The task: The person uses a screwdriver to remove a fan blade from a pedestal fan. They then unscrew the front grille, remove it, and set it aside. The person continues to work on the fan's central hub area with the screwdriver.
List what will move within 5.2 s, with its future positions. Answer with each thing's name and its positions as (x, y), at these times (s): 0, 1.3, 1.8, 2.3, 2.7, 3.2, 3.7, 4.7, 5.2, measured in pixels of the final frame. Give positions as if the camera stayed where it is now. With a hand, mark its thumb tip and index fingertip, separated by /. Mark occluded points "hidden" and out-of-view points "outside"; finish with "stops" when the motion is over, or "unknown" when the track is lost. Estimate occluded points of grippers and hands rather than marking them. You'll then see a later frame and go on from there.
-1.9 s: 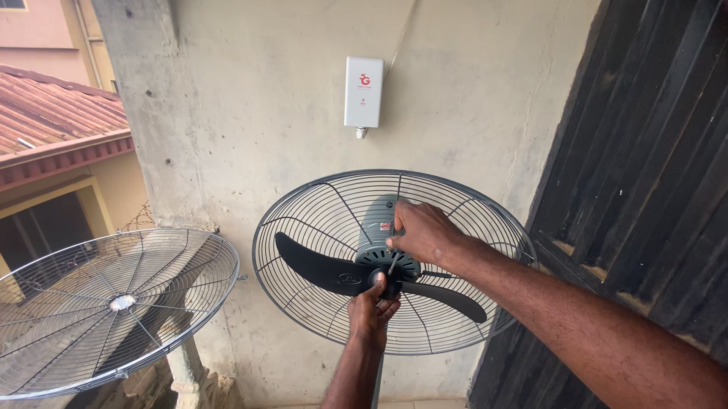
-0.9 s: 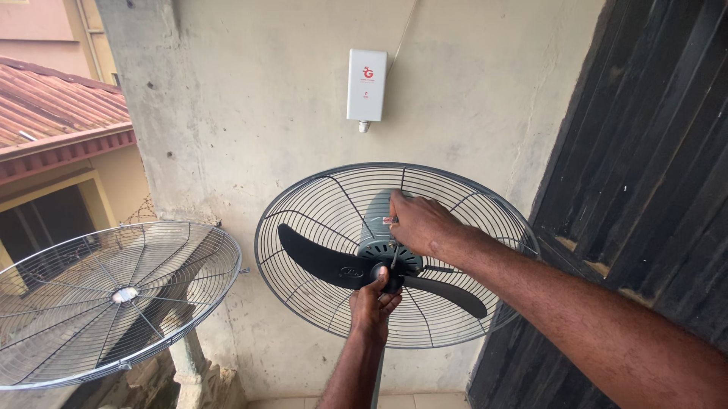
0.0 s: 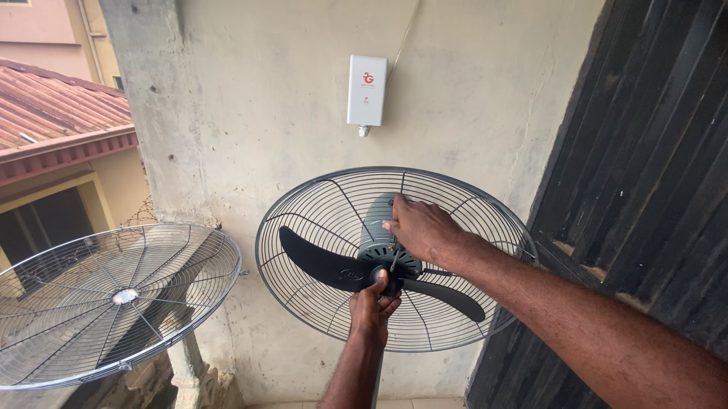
black-handled screwdriver: (397, 241) (394, 239) (395, 242) (394, 241) (396, 239) (398, 240) (404, 240) (446, 305) (445, 302)
right hand: (387, 226)/(399, 219) (386, 225)/(395, 220) (387, 225)/(395, 219) (384, 222)/(399, 214) (390, 235)/(396, 222) (388, 241)/(401, 236) (394, 238)/(409, 237) (399, 265)/(399, 257) (398, 272)/(399, 263)

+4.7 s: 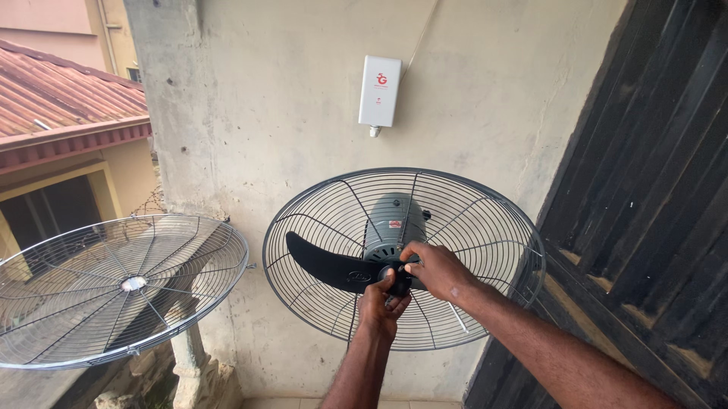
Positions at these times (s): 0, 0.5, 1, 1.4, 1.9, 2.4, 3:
black-handled screwdriver: (453, 309) (452, 306) (452, 303) (457, 316) (421, 335) (230, 385) outside
small dark screw: (405, 265) (403, 269) (402, 255) (408, 269) (366, 291) (170, 345) outside
left hand: (389, 273)/(391, 280) (392, 272)/(392, 277) (390, 272)/(392, 278) (395, 273)/(396, 280) (369, 297)/(379, 296) (225, 357)/(232, 356) outside
right hand: (407, 267)/(407, 259) (405, 274)/(407, 266) (407, 258)/(407, 259) (418, 274)/(412, 271) (376, 293)/(372, 287) (178, 347)/(179, 343) outside

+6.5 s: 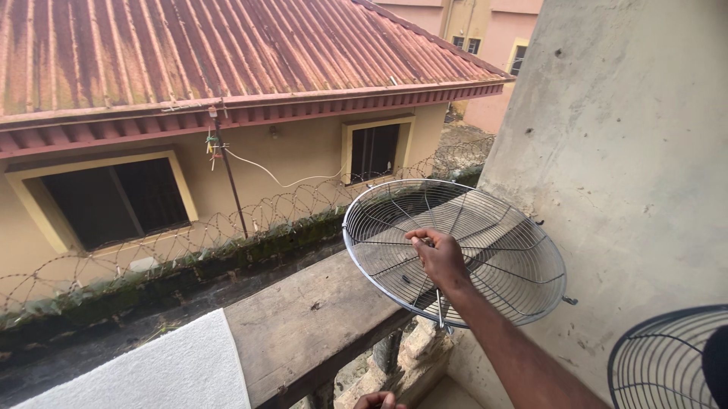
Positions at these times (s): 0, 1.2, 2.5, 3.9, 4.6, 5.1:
black two-wing fan blade: (718, 361) (718, 361) outside outside outside outside
black-handled screwdriver: (437, 290) outside outside outside outside outside
small dark screw: (407, 237) hidden (405, 288) stops
left hand: (391, 387)/(388, 392) outside outside outside outside outside
right hand: (415, 242)/(408, 241) outside outside outside outside outside

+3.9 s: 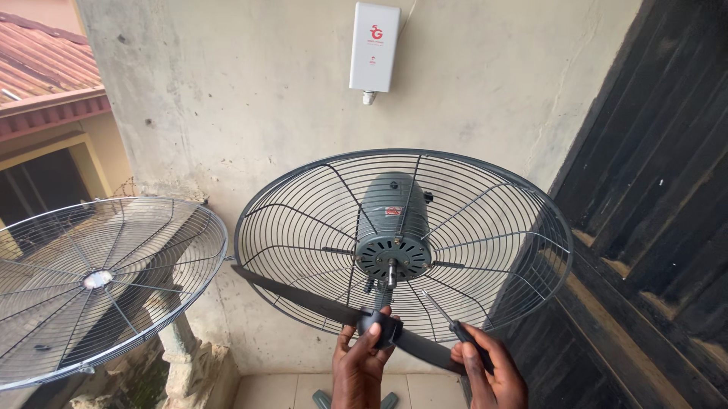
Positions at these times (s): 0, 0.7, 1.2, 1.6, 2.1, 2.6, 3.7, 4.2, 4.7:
black two-wing fan blade: (379, 328) (373, 347) (375, 322) (389, 331) (384, 322) (334, 328) (196, 381) outside outside
black-handled screwdriver: (457, 328) (542, 366) (568, 358) (562, 367) (511, 362) (444, 353) (299, 370) outside outside
left hand: (374, 323)/(360, 318) (355, 367)/(373, 300) (349, 349)/(382, 262) (368, 356)/(393, 278) (407, 333)/(382, 298) (354, 313)/(320, 305) outside/(149, 407) outside outside
right hand: (472, 344)/(466, 330) (551, 384)/(545, 368) (574, 376)/(570, 358) (569, 391)/(569, 371) (520, 383)/(517, 363) (457, 370)/(448, 351) (304, 396)/(305, 377) outside outside

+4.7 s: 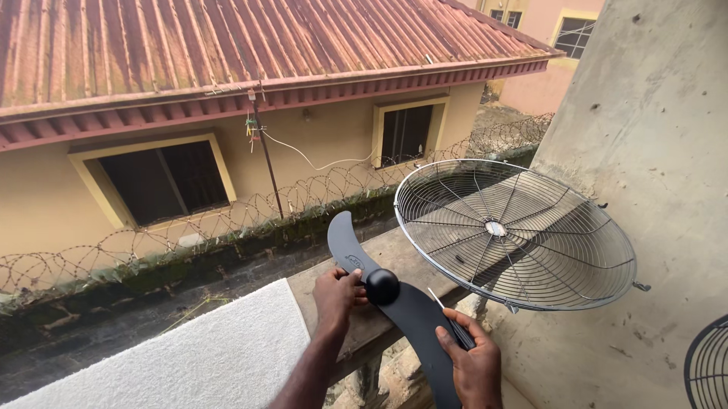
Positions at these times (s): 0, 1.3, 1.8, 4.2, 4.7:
black two-wing fan blade: (381, 286) (386, 285) (405, 295) hidden hidden
black-handled screwdriver: (453, 323) (492, 333) outside hidden hidden
left hand: (358, 271)/(359, 278) (353, 278)/(336, 269) outside outside outside
right hand: (440, 330)/(444, 315) (485, 337)/(482, 327) outside unknown

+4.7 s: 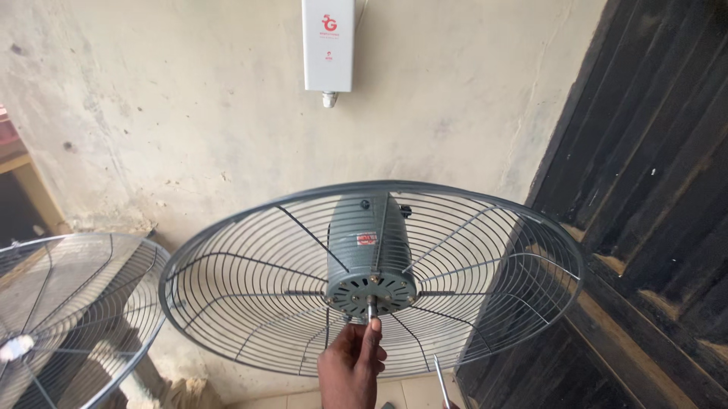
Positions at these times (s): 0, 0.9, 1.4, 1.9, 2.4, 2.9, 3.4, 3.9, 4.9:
black-handled screwdriver: hidden (406, 338) (393, 333) (385, 333) (394, 332) (390, 333) stops
left hand: (378, 323)/(380, 343) (385, 322)/(372, 306) (365, 326)/(354, 300) (344, 335)/(333, 310) (341, 336)/(331, 320) (344, 330)/(332, 311) (391, 227)/(365, 148) (406, 224)/(369, 196) (421, 230)/(392, 207)

